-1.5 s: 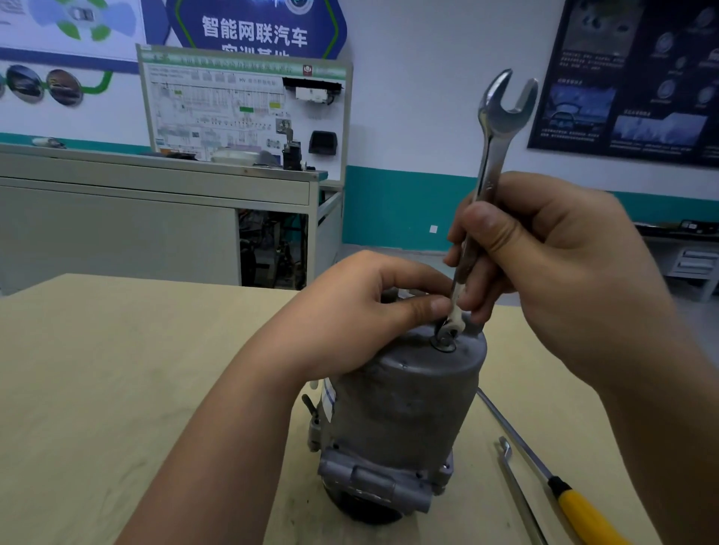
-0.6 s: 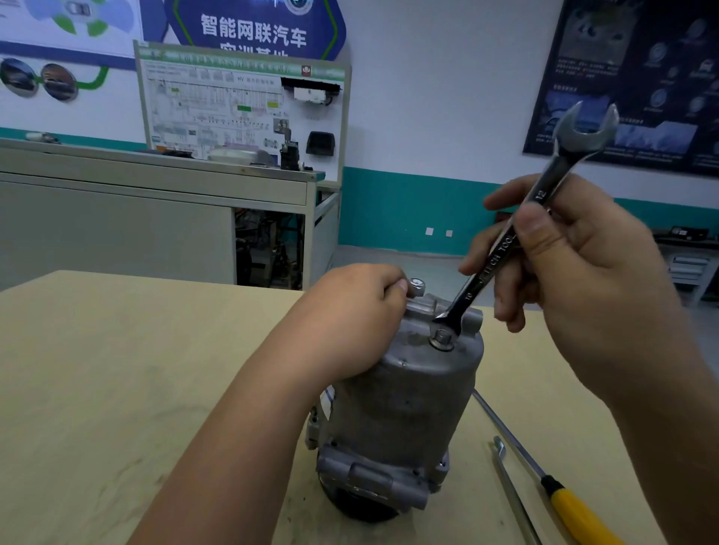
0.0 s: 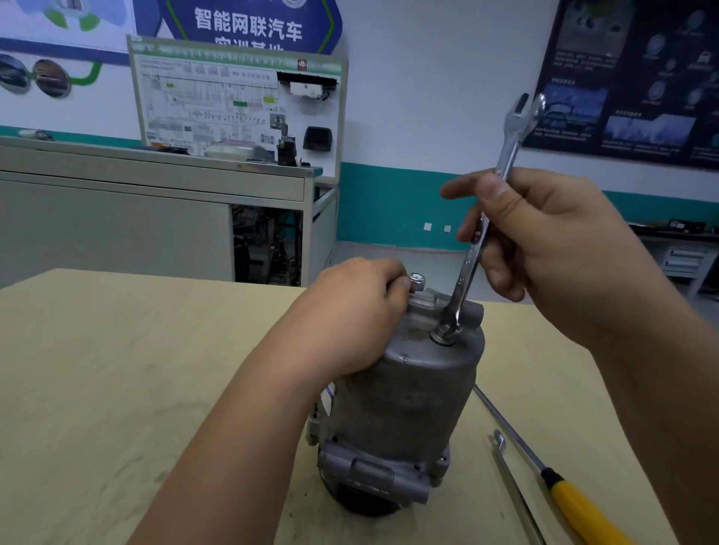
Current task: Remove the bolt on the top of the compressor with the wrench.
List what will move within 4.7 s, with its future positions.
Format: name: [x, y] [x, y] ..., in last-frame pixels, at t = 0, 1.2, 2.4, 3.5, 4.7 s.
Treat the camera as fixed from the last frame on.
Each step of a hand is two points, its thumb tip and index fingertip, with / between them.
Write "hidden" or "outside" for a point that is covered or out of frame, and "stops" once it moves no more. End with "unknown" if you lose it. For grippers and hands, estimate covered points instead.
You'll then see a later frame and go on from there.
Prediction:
silver open-end wrench: [485, 219] [479, 216] [530, 218] [514, 223] [514, 239]
right hand: [474, 175]/[444, 192] [471, 173]/[457, 195] [539, 180]/[513, 230] [505, 202]/[478, 192] [525, 219]/[499, 227]

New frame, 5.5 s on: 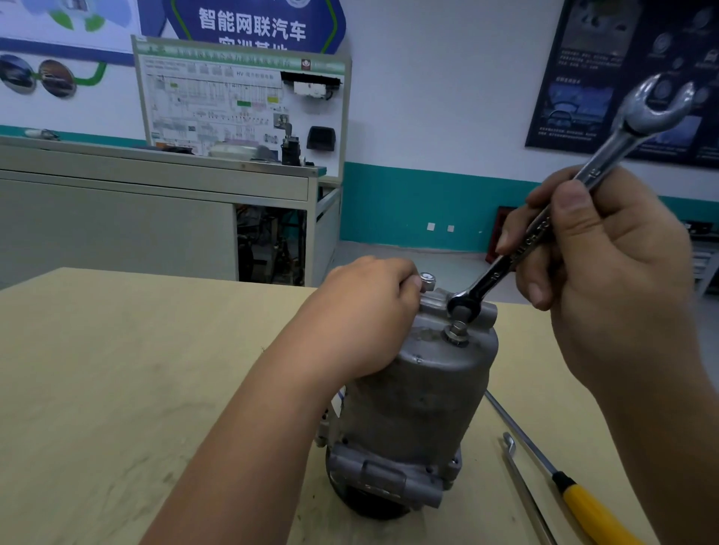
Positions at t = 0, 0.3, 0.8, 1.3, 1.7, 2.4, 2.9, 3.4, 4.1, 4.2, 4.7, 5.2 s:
silver open-end wrench: [553, 214] [565, 217] [558, 222] [564, 228] [544, 225] [481, 209] [565, 226] [499, 215] [558, 217] [573, 239] [526, 252] [532, 208]
right hand: [567, 179]/[535, 195] [585, 185]/[553, 202] [575, 190]/[544, 203] [579, 196]/[548, 210] [558, 188]/[521, 218] [460, 196]/[444, 184] [574, 195]/[499, 235] [504, 184]/[476, 219] [556, 222]/[488, 246] [586, 224]/[506, 240] [536, 218]/[484, 224] [548, 177]/[510, 205]

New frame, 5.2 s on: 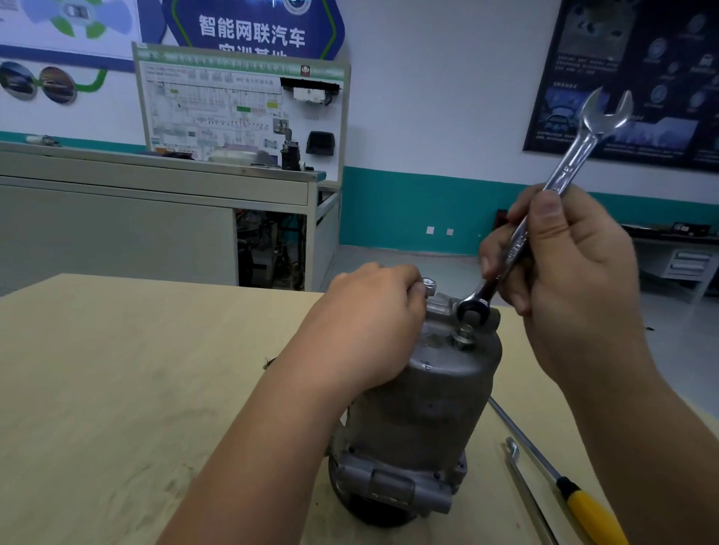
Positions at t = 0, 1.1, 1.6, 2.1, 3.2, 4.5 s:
silver open-end wrench: [535, 216] [567, 235] [541, 225] [483, 217] [500, 217] [588, 256]
right hand: [551, 185]/[513, 213] [565, 211]/[538, 233] [550, 191]/[505, 239] [464, 202]/[427, 220] [481, 213]/[456, 236] [605, 221]/[511, 275]

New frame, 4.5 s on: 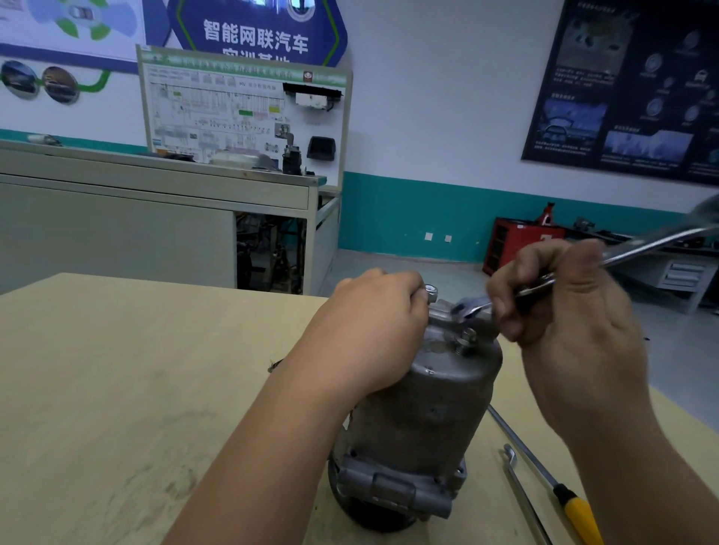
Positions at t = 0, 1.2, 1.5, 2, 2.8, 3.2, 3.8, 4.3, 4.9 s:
silver open-end wrench: [590, 265] [577, 236] [580, 244] [580, 246] [539, 237] [509, 233] [496, 215] [561, 247] [518, 221]
right hand: [607, 233]/[515, 282] [555, 223]/[541, 241] [552, 233]/[538, 248] [543, 242]/[519, 264] [527, 228]/[501, 244] [484, 224]/[458, 268] [486, 232]/[456, 279] [552, 239]/[489, 263] [497, 229]/[468, 274]

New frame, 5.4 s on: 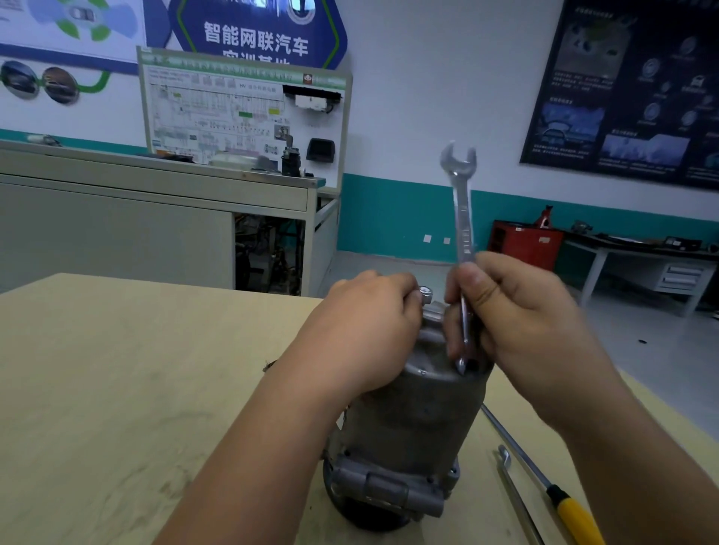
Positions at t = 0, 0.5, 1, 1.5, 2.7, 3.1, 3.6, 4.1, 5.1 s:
silver open-end wrench: [465, 253] [559, 239] [504, 227] [467, 223] [533, 223] [545, 223] [535, 234] [483, 221] [588, 308]
left hand: [417, 284]/[417, 306] [417, 282]/[420, 298] [417, 282]/[418, 304] [422, 282]/[419, 307] [416, 283]/[418, 301] [417, 283]/[417, 305] [416, 283]/[418, 300] [418, 282]/[419, 313] [485, 330]/[493, 324]
right hand: [462, 264]/[443, 297] [534, 247]/[498, 278] [493, 242]/[467, 269] [459, 244]/[440, 272] [508, 244]/[466, 282] [490, 250]/[481, 253] [525, 246]/[492, 250] [477, 242]/[437, 249] [534, 270]/[495, 294]

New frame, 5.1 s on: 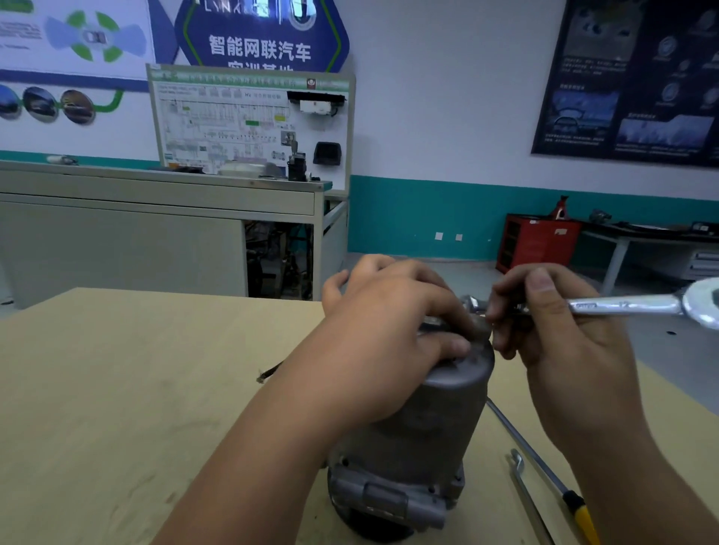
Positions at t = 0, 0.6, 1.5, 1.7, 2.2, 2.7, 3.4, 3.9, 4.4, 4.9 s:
silver open-end wrench: [590, 306] [631, 312] [557, 225] [555, 225] [551, 228] [535, 232] [470, 217] [510, 221] [496, 219] [531, 223]
left hand: [482, 332]/[491, 325] [495, 361]/[478, 336] [455, 352]/[452, 308] [438, 348]/[451, 305] stops
right hand: [530, 267]/[491, 294] [605, 262]/[543, 262] [497, 225]/[496, 223] [497, 226]/[492, 223] [494, 228]/[487, 231] [484, 240]/[473, 250] [447, 230]/[428, 254] [479, 255]/[429, 256] [467, 240]/[438, 228] [494, 240]/[447, 254]

